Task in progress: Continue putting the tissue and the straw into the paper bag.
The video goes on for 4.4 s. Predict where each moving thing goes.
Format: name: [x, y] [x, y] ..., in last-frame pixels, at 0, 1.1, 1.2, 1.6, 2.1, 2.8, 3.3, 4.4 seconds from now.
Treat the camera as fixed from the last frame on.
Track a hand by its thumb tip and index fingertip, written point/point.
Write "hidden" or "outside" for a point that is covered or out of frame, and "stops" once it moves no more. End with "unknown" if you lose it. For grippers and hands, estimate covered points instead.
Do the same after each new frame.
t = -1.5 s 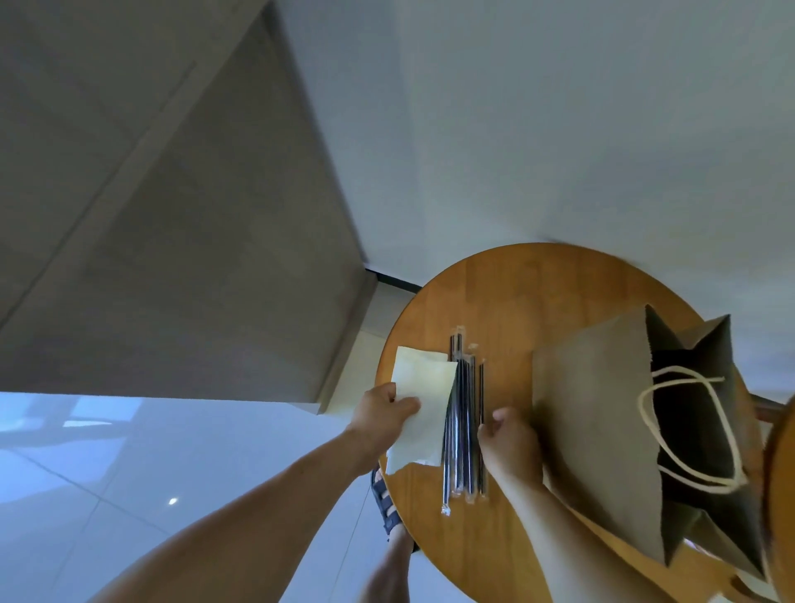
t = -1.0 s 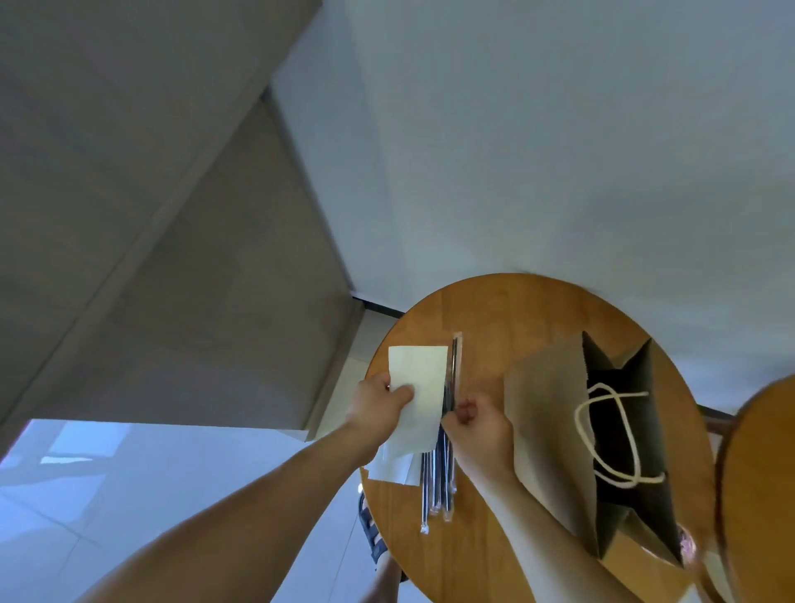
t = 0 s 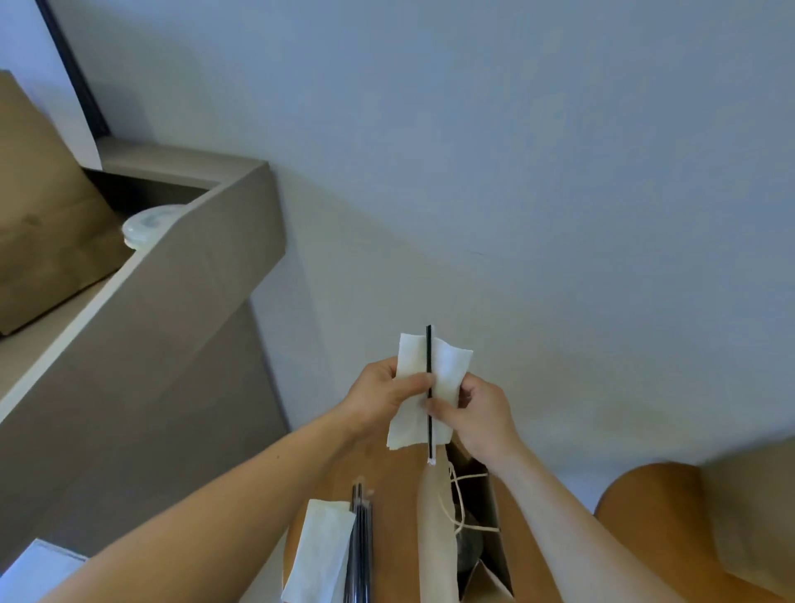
brown paper bag: [457, 528] [470, 559] [469, 557] [462, 529] [461, 524] [467, 538] [466, 538] [475, 539]
white tissue: [427, 389] [463, 435] [465, 455] [438, 482] [454, 542] [465, 530] [465, 530] hidden
wrapped black straw: [430, 393] [464, 439] [468, 461] [433, 489] [455, 540] [464, 539] [464, 539] hidden
left hand: [431, 375]/[433, 370] [448, 513]/[448, 539] [441, 513]/[445, 537] [429, 524]/[439, 544] [425, 537]/[430, 548] [444, 526]/[442, 533] [442, 516]/[441, 520] [455, 514]/[454, 535]
right hand: [421, 400]/[430, 390] [462, 455]/[467, 445] [470, 477]/[474, 469] [445, 506]/[444, 505] [460, 521]/[453, 527] [471, 508]/[461, 476] [483, 460]/[478, 473] [508, 501]/[499, 456]

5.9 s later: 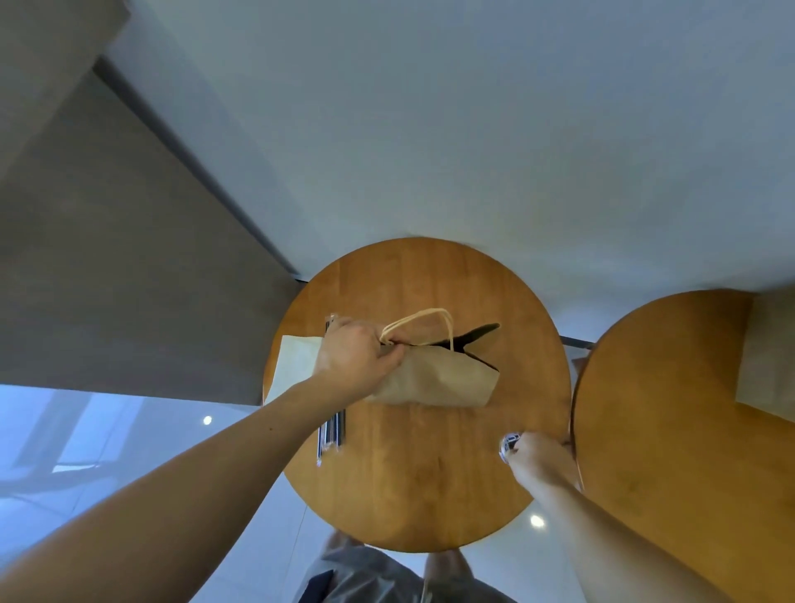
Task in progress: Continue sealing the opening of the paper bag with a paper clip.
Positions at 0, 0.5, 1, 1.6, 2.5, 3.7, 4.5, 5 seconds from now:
brown paper bag: [429, 373] [430, 374] [430, 376] [430, 376] [429, 374] [413, 384] stops
left hand: [399, 340]/[389, 359] [402, 338]/[400, 355] [404, 339]/[409, 351] [402, 339]/[403, 358] [403, 339]/[389, 358] [405, 333]/[396, 347] [404, 333]/[387, 358] [407, 336]/[393, 356]

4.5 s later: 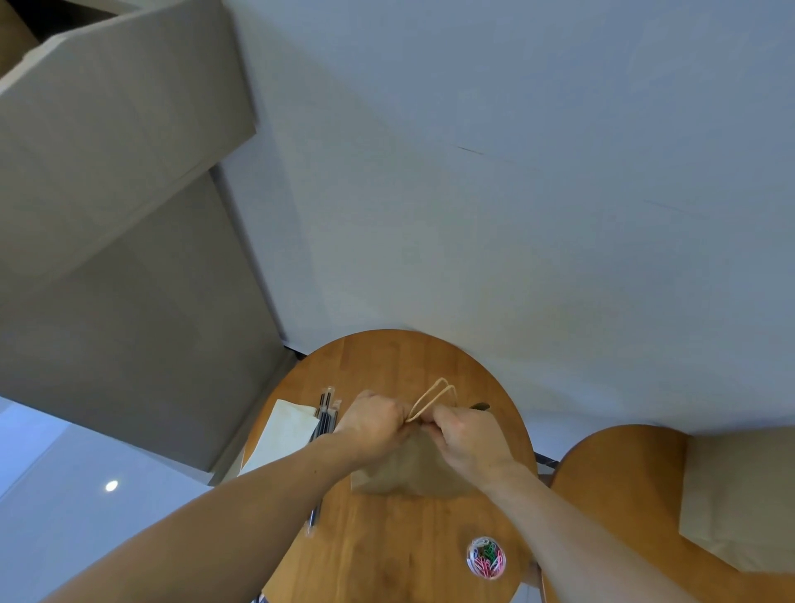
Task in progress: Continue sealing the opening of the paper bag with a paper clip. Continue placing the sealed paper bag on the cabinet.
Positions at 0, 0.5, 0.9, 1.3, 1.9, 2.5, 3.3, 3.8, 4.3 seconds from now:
brown paper bag: [414, 458] [416, 462] [419, 460] [422, 459] [411, 432] [159, 269] hidden outside outside
yellow paper clip: hidden hidden [427, 430] [427, 430] [411, 376] [219, 94] hidden outside outside
left hand: [413, 415]/[399, 434] [415, 418]/[401, 434] [402, 434]/[409, 416] [366, 449]/[363, 417] [332, 392]/[333, 398] [25, 134]/[48, 157] unknown
right hand: [426, 422]/[434, 425] [422, 421]/[427, 422] [441, 432]/[444, 417] [471, 447]/[482, 398] [472, 392]/[473, 393] [377, 143]/[375, 145] outside outside outside

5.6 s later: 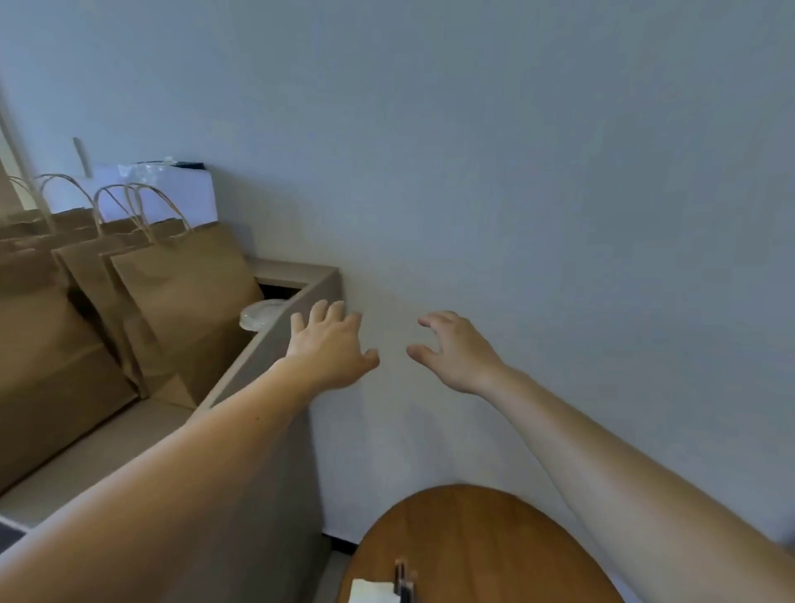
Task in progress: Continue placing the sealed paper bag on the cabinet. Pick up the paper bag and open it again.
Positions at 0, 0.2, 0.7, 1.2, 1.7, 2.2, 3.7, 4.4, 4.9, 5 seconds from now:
brown paper bag: outside outside outside outside outside outside [533, 565] stops
left hand: [377, 347]/[356, 312] [489, 401]/[464, 354] [682, 515]/[655, 461] outside outside [781, 551]/[734, 516] [476, 576]/[473, 593] outside/[458, 555] [444, 464]/[423, 430] [434, 437]/[412, 402]
right hand: [408, 345]/[422, 317] [508, 399]/[519, 367] [724, 534]/[743, 510] outside outside outside [526, 565]/[533, 563] [535, 601]/[530, 555] [483, 462]/[469, 430] [467, 443]/[456, 413]

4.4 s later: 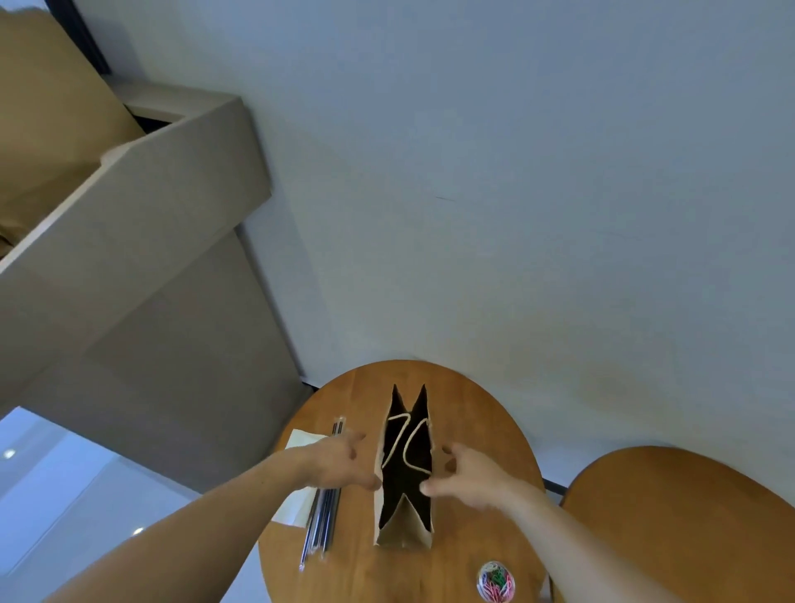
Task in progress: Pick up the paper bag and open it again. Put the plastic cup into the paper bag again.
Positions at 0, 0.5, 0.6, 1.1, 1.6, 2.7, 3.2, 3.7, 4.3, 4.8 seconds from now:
brown paper bag: [405, 472] [405, 472] [405, 472] [405, 472] [405, 472] [405, 472] [405, 472] [390, 480] [394, 485] [407, 452]
clear lidded plastic cup: [116, 154] [116, 154] [116, 154] [116, 154] [126, 176] [242, 112] [430, 349] [399, 375] [401, 458] [391, 471]
left hand: [384, 485]/[370, 432] [346, 353]/[336, 314] [333, 325]/[321, 283] [97, 131]/[94, 93] [53, 165]/[64, 117] [204, 163]/[217, 111] [362, 414]/[377, 370] [380, 444]/[373, 467] [374, 441]/[371, 460] [362, 446]/[364, 461]
right hand: [419, 485]/[440, 441] [390, 355]/[390, 319] [374, 334]/[376, 300] [153, 142]/[173, 109] [96, 185]/[123, 140] [223, 100]/[268, 24] [411, 352]/[448, 296] [388, 382]/[421, 328] [407, 493]/[393, 419] [394, 483]/[398, 442]

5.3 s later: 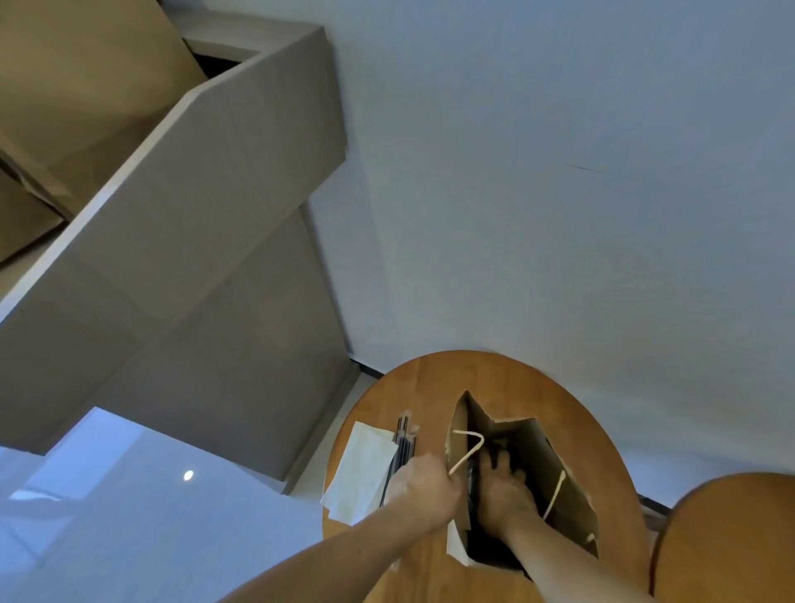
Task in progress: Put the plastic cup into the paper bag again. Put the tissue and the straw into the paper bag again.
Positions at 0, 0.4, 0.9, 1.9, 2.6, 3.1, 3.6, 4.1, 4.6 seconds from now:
brown paper bag: [515, 485] [514, 509] [488, 486] stops
clear lidded plastic cup: [476, 491] [495, 497] hidden hidden hidden hidden hidden hidden hidden
white tissue: [359, 472] [359, 472] [359, 472] [359, 473] [359, 471] [353, 470] [345, 476] [351, 462] [378, 388]
wrapped black straw: hidden hidden hidden hidden hidden hidden [397, 485] [408, 488] [387, 401]
left hand: [451, 465]/[451, 481] [485, 495]/[474, 488] [375, 439]/[378, 414] [327, 466]/[329, 455] [327, 476]/[327, 473] [357, 456]/[355, 463] [345, 466]/[345, 462] [350, 449]/[353, 441] [374, 385]/[385, 386]
right hand: [477, 501]/[480, 445] [504, 471]/[498, 433] [409, 408]/[400, 407] [359, 492]/[375, 496] [374, 485]/[378, 492] [357, 488]/[368, 490] [393, 491]/[402, 492] [406, 477]/[407, 479] [381, 397]/[388, 397]

